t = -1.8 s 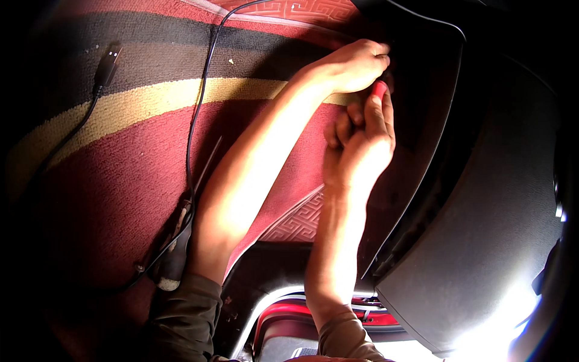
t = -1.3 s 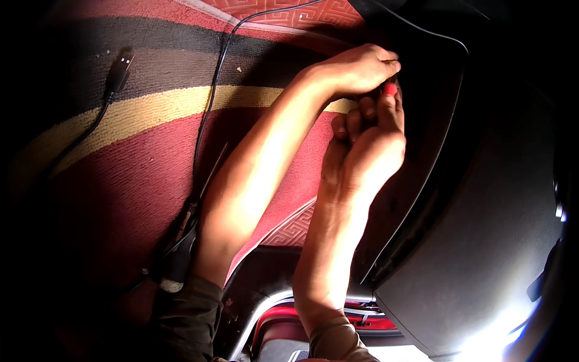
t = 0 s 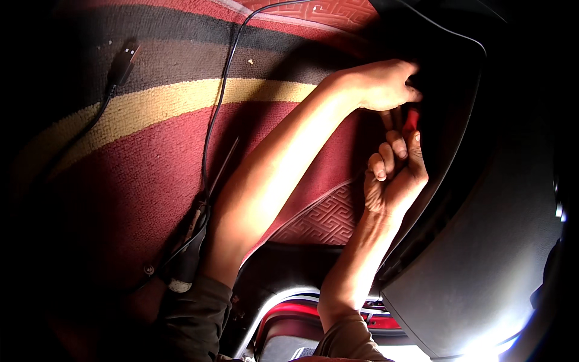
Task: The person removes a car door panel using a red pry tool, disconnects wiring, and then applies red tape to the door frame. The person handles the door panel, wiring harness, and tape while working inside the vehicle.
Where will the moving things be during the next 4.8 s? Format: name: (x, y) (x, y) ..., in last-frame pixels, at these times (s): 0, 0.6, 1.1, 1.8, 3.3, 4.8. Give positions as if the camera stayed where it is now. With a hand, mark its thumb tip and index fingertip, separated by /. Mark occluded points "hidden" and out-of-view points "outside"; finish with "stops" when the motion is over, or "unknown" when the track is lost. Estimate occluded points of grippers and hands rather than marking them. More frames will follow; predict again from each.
red-handled pry tool: (413, 114) (409, 118) (422, 125) (433, 115) (340, 167) (422, 126)
left hand: (418, 95)/(414, 77) (415, 99)/(417, 83) (422, 94)/(413, 72) (427, 86)/(419, 86) (401, 68)/(389, 53) (423, 97)/(421, 93)
right hand: (418, 132)/(404, 111) (416, 136)/(403, 120) (420, 131)/(413, 110) (435, 118)/(431, 116) (318, 187)/(338, 169) (424, 137)/(414, 124)

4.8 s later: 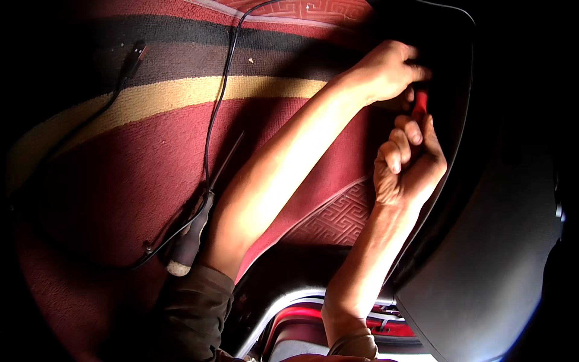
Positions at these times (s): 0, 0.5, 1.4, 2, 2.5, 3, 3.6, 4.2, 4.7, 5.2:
red-handled pry tool: (422, 98) (429, 43) (261, 126) stops
left hand: (428, 76)/(426, 74) (430, 53)/(428, 65) (365, 32)/(349, 26) outside outside outside outside outside (344, 19)/outside (371, 24)/outside
right hand: (431, 118)/(418, 103) (426, 56)/(426, 46) (382, 104)/(373, 98) (397, 33)/(390, 17) (417, 43)/(413, 24) (414, 34)/(408, 19) (420, 39)/(416, 19) (411, 42)/(408, 27) (412, 40)/(413, 25) (412, 49)/(415, 33)

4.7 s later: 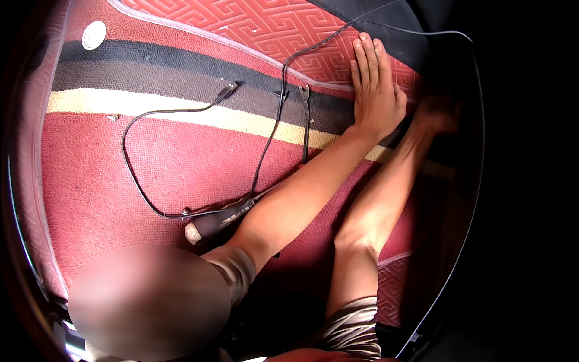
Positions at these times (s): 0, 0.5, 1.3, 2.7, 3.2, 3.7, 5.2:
left hand: (394, 88)/(373, 40) (406, 85)/(364, 35) (368, 54)/(329, 34) (355, 40)/(356, 43) (356, 16)/(368, 41) (362, 19)/(373, 31) outside/(375, 25)
right hand: (463, 104)/(462, 88) (463, 114)/(465, 97) (442, 86)/(440, 65) (406, 50)/(373, 39) (417, 56)/(387, 36) (413, 47)/(384, 33) (412, 46)/(383, 28)

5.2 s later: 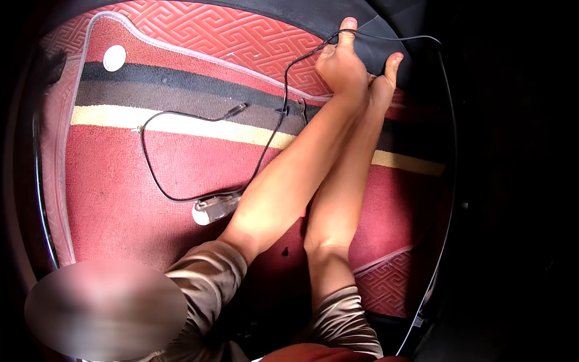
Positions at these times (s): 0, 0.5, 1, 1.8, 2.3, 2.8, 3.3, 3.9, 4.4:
black plastic trim panel: (400, 54) (399, 58) (413, 63) (403, 51) (411, 56) (409, 56) (408, 60) (405, 57) (416, 67)
left hand: (346, 18)/(358, 41) (350, 24)/(353, 40) (406, 44)/(372, 62) (400, 8)/(361, 34) (396, 8)/(380, 47) (408, 14)/(384, 42) (396, 7)/(376, 37) (401, 20)/(380, 41) (402, 6)/(374, 17)
right hand: (396, 55)/(369, 42) (407, 63)/(383, 40) (410, 77)/(390, 57) (394, 57)/(355, 36) (392, 62)/(362, 30) (382, 58)/(361, 42) (388, 83)/(368, 64) (415, 80)/(396, 77) (466, 96)/(452, 73)

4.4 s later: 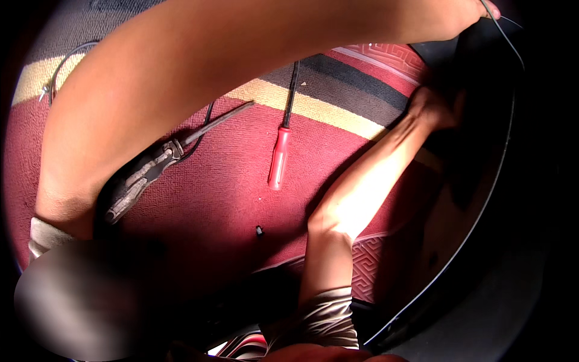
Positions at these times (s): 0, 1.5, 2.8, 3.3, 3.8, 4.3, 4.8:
black plastic trim panel: (457, 59) (477, 54) (477, 55) (476, 67) (482, 68) (472, 58) (488, 60)
left hand: (492, 9)/outside (451, 17)/(441, 6) (450, 14)/(446, 22) outside/(446, 5) (460, 3)/(449, 9) (449, 28)/(437, 4) (444, 18)/(465, 11)
right hand: (482, 105)/(474, 75) (464, 102)/(459, 74) (466, 103)/(461, 77) (459, 113)/(454, 87) (459, 109)/(451, 85) (459, 93)/(449, 71) (459, 103)/(455, 80)

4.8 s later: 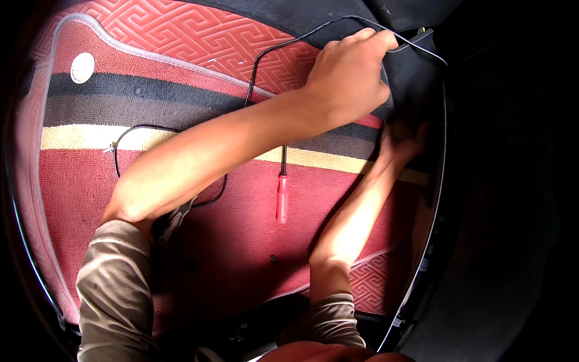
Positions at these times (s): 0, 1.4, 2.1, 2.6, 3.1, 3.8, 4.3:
black plastic trim panel: (412, 81) (393, 89) (268, 233) (270, 228) (270, 237) stops
black USB cable: (258, 57) (258, 57) (234, 69) (287, 70) (415, 66) (443, 195) (497, 269)
left hand: (375, 62)/(391, 46) (364, 86)/(365, 76) (368, 221)/(359, 187) (377, 145)/(369, 135) (386, 63)/(380, 53) (416, 148)/(410, 132) (505, 200)/(496, 182)
right hand: (429, 121)/(423, 101) (429, 117)/(423, 100) (354, 176)/(355, 166) (334, 169)/(329, 164) (349, 172)/(343, 154) (449, 246)/(444, 259) (172, 167)/(213, 115)

